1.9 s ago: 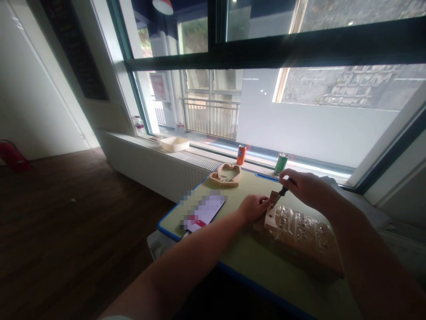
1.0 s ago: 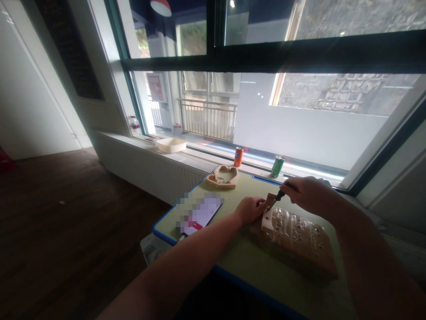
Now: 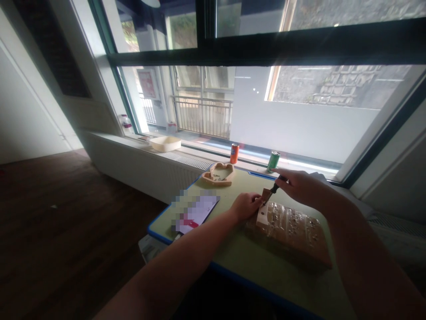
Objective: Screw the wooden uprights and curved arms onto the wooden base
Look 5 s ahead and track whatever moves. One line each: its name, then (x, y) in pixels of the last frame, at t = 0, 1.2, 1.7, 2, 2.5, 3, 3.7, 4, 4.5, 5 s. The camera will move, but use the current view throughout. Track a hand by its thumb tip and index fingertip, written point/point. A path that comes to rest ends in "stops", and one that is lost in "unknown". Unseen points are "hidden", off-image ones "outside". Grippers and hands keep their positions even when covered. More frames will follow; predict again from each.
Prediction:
right hand: (278, 179)/(272, 175) (275, 180)/(271, 176) (276, 182)/(272, 175) (274, 182)/(284, 187) (272, 179)/(283, 188) (277, 179)/(276, 178) (275, 182)/(283, 188) (273, 181)/(273, 177) (276, 180)/(277, 178) (280, 176)/(291, 186)

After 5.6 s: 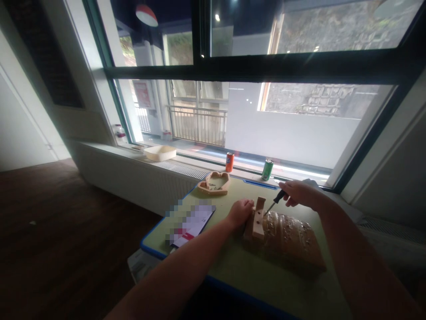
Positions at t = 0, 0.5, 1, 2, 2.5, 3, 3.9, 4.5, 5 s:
black-handled screwdriver: (278, 198) (271, 196) (267, 200) (269, 199) (268, 200) (273, 174) (304, 201) (300, 203) (301, 204)
left hand: (252, 201)/(253, 209) (261, 207)/(257, 207) (260, 207)/(257, 207) (261, 206)/(258, 208) (260, 206)/(258, 207) (261, 208)/(258, 213) (246, 195)/(250, 197) (253, 196)/(255, 194) (255, 205)/(256, 202)
right hand: (278, 182)/(282, 195) (272, 184)/(278, 189) (264, 191)/(273, 197) (268, 191)/(274, 192) (267, 191)/(280, 199) (287, 178)/(282, 174) (305, 208)/(302, 208) stops

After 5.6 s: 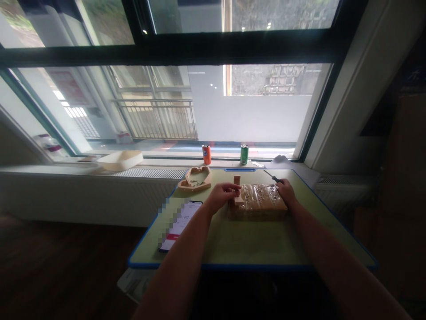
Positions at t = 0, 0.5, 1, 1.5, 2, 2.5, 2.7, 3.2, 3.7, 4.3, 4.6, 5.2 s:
black-handled screwdriver: (276, 179) (276, 178) (274, 180) (275, 180) (275, 179) (274, 180) (274, 180) (272, 165) (239, 172) (243, 173) (243, 181) (240, 182)
left hand: (240, 194)/(241, 187) (240, 195)/(241, 189) (234, 189)/(236, 187) (237, 192)/(238, 191) (239, 194)/(239, 193) (239, 193)/(240, 193) (239, 194)/(239, 193) (235, 186)/(237, 187) (235, 182)/(237, 178) (229, 186)/(235, 185) (235, 191)/(239, 190) (238, 193)/(240, 191)
right hand: (278, 183)/(276, 181) (278, 183)/(277, 181) (278, 183)/(276, 181) (278, 184)/(275, 182) (278, 184)/(275, 182) (278, 184)/(276, 183) (277, 184)/(276, 183) (277, 169)/(272, 166) (244, 170)/(240, 170) (243, 169)/(242, 169) (241, 175)/(241, 174) (239, 178)/(239, 178)

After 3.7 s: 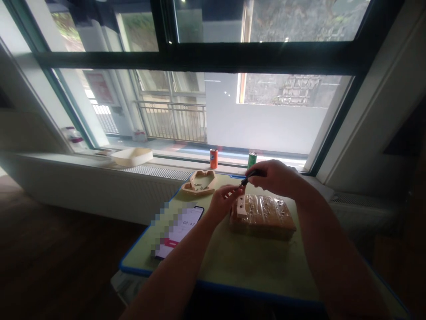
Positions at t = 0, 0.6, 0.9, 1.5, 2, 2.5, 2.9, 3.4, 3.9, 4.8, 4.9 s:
black-handled screwdriver: (246, 181) (250, 182) (249, 191) (246, 192) (250, 186) (252, 187) (252, 190) stops
left hand: (241, 192)/(243, 187) (233, 195)/(240, 194) (240, 200)/(244, 200) (242, 203)/(244, 201) (241, 202)/(245, 202) (241, 203)/(245, 202) (242, 196)/(244, 192) (248, 200)/(247, 197) stops
right hand: (252, 180)/(247, 180) (251, 179)/(250, 179) (248, 185)/(248, 184) (245, 188)/(246, 187) (249, 177)/(250, 177) (252, 178)/(258, 181) (247, 178)/(263, 186) (243, 177)/(259, 186) (251, 182)/(253, 180) (252, 180)/(263, 184) (250, 181)/(264, 185)

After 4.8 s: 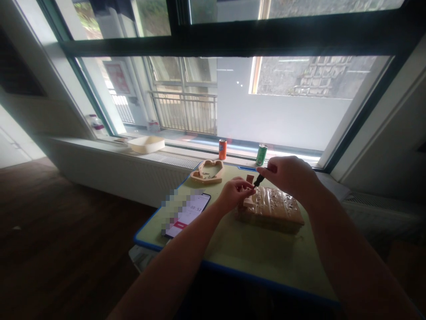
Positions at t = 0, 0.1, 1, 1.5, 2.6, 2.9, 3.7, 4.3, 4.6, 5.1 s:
right hand: (260, 170)/(272, 175) (259, 170)/(273, 176) (261, 171)/(264, 175) (262, 172)/(259, 167) (260, 169)/(263, 172) (255, 170)/(263, 176) (255, 170)/(264, 173) (261, 172)/(260, 167) (257, 174)/(261, 174) (257, 172)/(251, 167)

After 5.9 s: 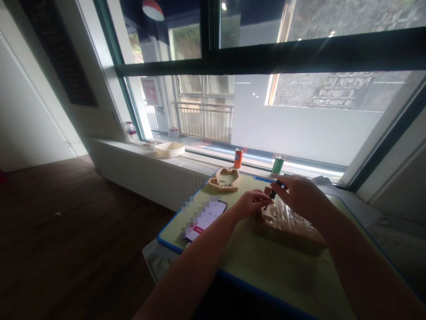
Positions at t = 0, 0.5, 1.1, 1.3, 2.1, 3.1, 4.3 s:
right hand: (276, 184)/(273, 180) (275, 185)/(282, 189) (278, 183)/(274, 179) (274, 185)/(276, 182) (272, 183)/(282, 189) (276, 183)/(277, 183) (271, 186)/(266, 173)

